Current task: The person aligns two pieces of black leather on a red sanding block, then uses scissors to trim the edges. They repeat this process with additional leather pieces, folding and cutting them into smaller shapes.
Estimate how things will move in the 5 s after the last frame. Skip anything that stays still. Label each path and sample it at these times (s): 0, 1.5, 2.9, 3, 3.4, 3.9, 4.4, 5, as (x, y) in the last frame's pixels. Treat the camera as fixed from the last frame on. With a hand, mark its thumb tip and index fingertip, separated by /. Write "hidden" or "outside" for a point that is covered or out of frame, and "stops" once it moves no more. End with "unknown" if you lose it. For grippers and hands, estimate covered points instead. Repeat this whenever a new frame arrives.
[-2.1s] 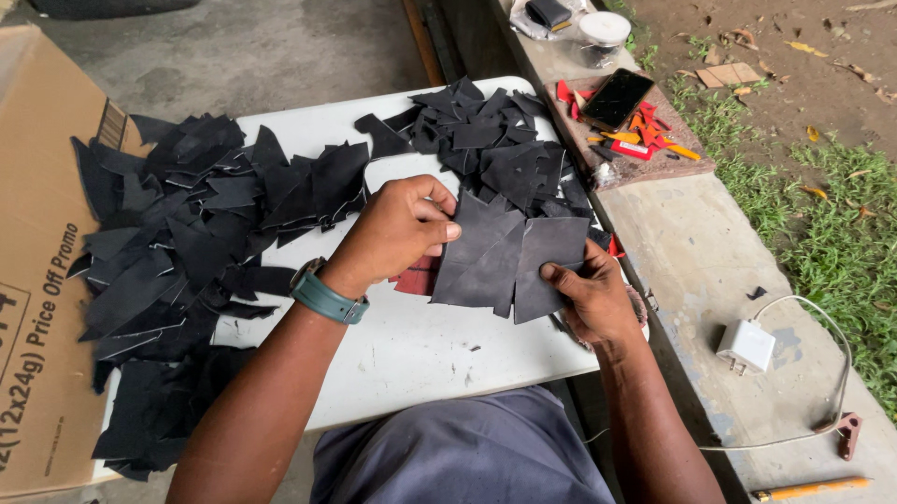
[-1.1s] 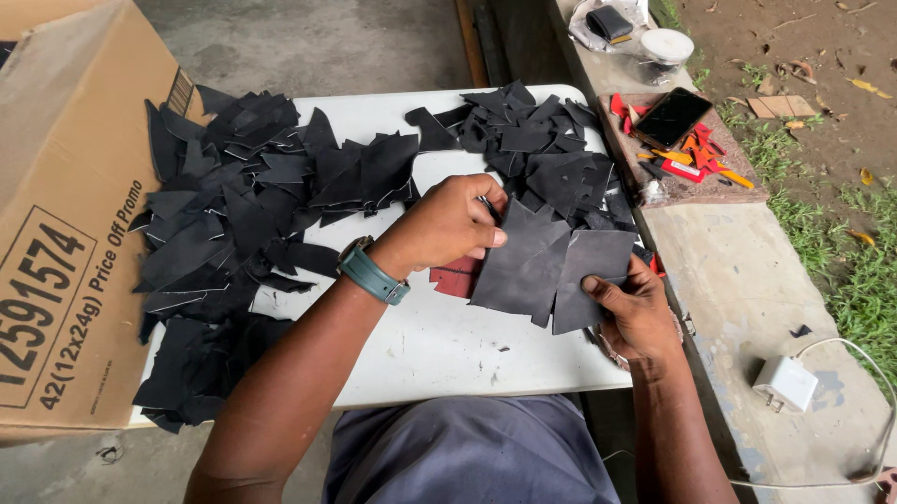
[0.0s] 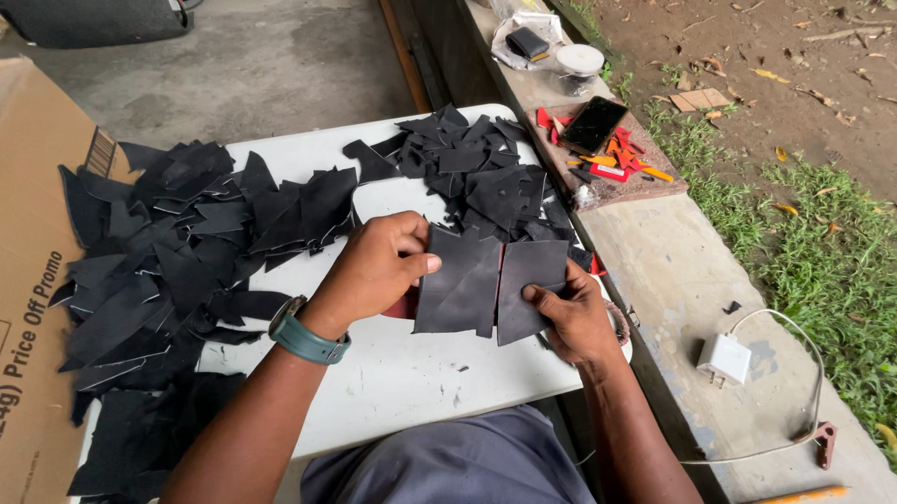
black leather patchwork piece: (460, 284) (442, 334) (493, 348) (491, 343) (497, 313) (498, 311) (483, 306) (476, 287)
black rectangular leather piece: (531, 287) (503, 329) (545, 378) (542, 367) (542, 353) (542, 347) (536, 329) (538, 309)
left hand: (437, 263)/(426, 251) (420, 320)/(427, 301) (531, 329)/(535, 312) (527, 319)/(530, 306) (522, 307)/(517, 273) (519, 303)/(512, 272) (483, 340)/(510, 282) (489, 316)/(495, 290)
right hand: (527, 292)/(527, 261) (492, 320)/(494, 300) (554, 330)/(539, 324) (551, 327)/(538, 320) (535, 314)/(535, 305) (534, 310)/(534, 301) (523, 291)/(526, 282) (518, 326)/(507, 305)

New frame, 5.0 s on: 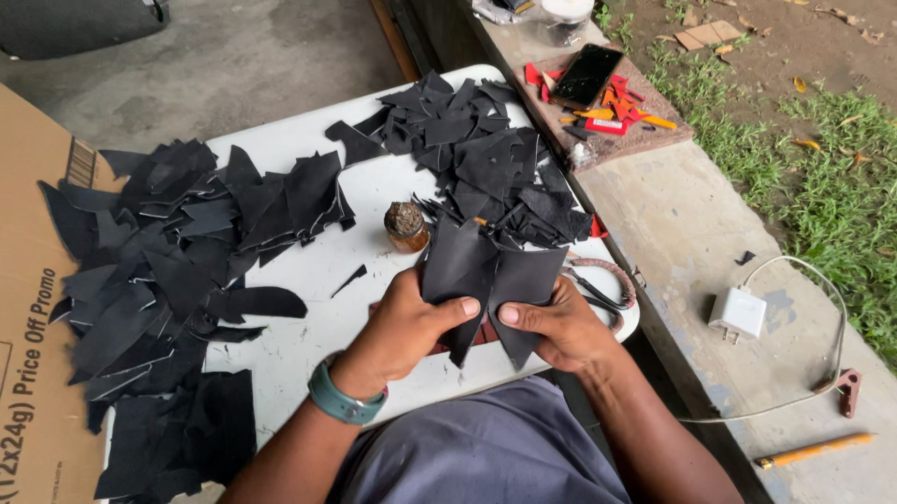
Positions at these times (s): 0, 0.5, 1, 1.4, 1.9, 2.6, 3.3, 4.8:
black leather patchwork piece: (458, 277) (459, 274) (450, 268) (437, 252) (459, 252) (455, 242) (458, 251) (444, 265)
black rectangular leather piece: (526, 294) (524, 284) (517, 278) (513, 254) (539, 264) (536, 251) (543, 261) (519, 261)
left hand: (473, 305)/(479, 278) (471, 304)/(467, 261) (467, 292)/(459, 274) (454, 306)/(464, 270) (476, 316)/(485, 290) (477, 291)/(468, 274) (471, 316)/(475, 269) (461, 301)/(467, 270)
right hand: (506, 313)/(495, 292) (500, 312)/(498, 283) (488, 302)/(496, 283) (494, 295)/(489, 286) (517, 310)/(497, 297) (497, 297)/(503, 270) (513, 316)/(500, 279) (497, 309)/(494, 276)

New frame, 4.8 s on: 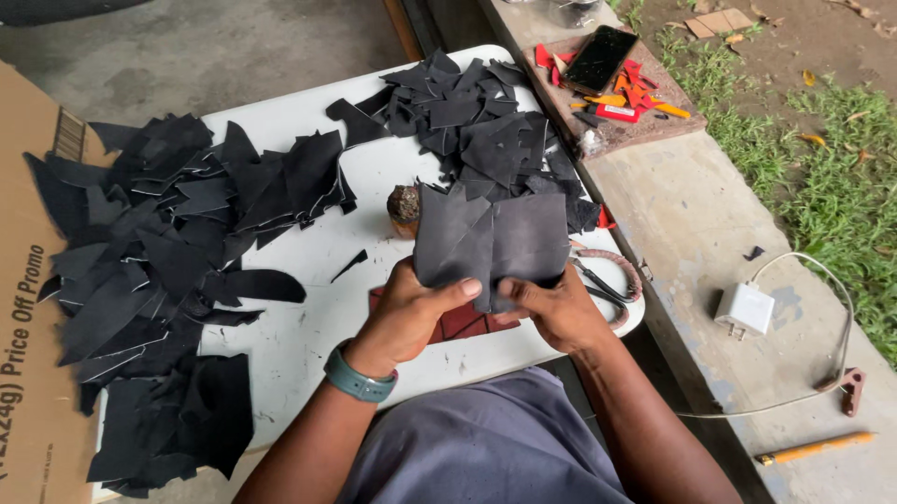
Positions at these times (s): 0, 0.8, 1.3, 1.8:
black leather patchwork piece: (454, 244) (452, 294) (467, 272) (447, 319)
black rectangular leather piece: (530, 244) (519, 288) (516, 285) (492, 281)
left hand: (471, 281)/(477, 250) (461, 271)/(474, 247) (481, 272)/(480, 259) (454, 293)/(441, 266)
right hand: (505, 292)/(504, 258) (531, 291)/(520, 253) (497, 272)/(513, 272) (468, 327)/(465, 282)

